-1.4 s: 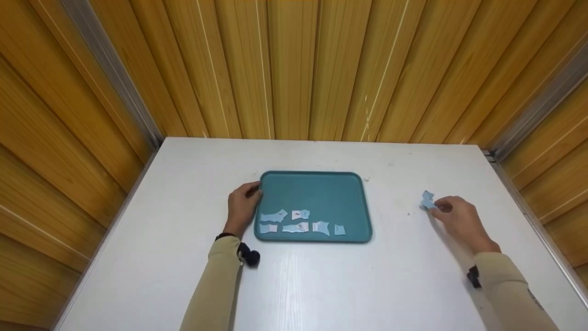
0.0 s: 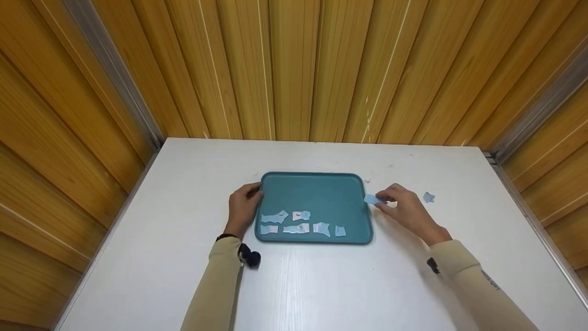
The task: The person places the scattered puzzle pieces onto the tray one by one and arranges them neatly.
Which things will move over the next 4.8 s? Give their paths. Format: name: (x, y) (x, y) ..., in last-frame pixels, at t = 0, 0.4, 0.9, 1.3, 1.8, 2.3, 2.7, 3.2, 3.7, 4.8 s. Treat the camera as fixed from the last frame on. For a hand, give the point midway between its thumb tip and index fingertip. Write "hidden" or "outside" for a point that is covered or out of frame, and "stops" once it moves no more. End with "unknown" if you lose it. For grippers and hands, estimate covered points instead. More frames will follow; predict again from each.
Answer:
long light blue paper piece: (374, 200) (356, 199) (338, 204) (330, 211) (325, 214) stops
right hand: (381, 205) (363, 205) (345, 210) (336, 215) (331, 218) (330, 219) (342, 214) (365, 205) (392, 197) (427, 201)

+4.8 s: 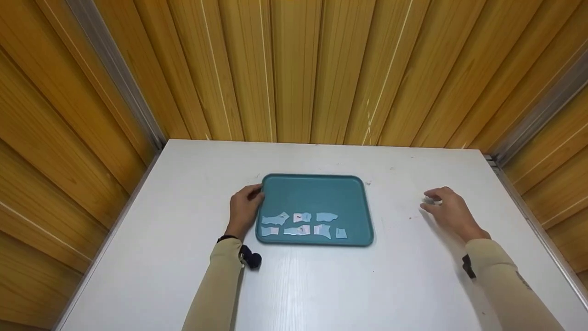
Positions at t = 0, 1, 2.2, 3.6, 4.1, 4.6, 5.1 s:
small star-shaped light blue paper piece: (429, 200) (429, 200) (418, 202) (369, 205) (358, 211) (353, 217) (352, 218)
right hand: (428, 203) (435, 204) (425, 207) (374, 210) (364, 217) (357, 221) (356, 223)

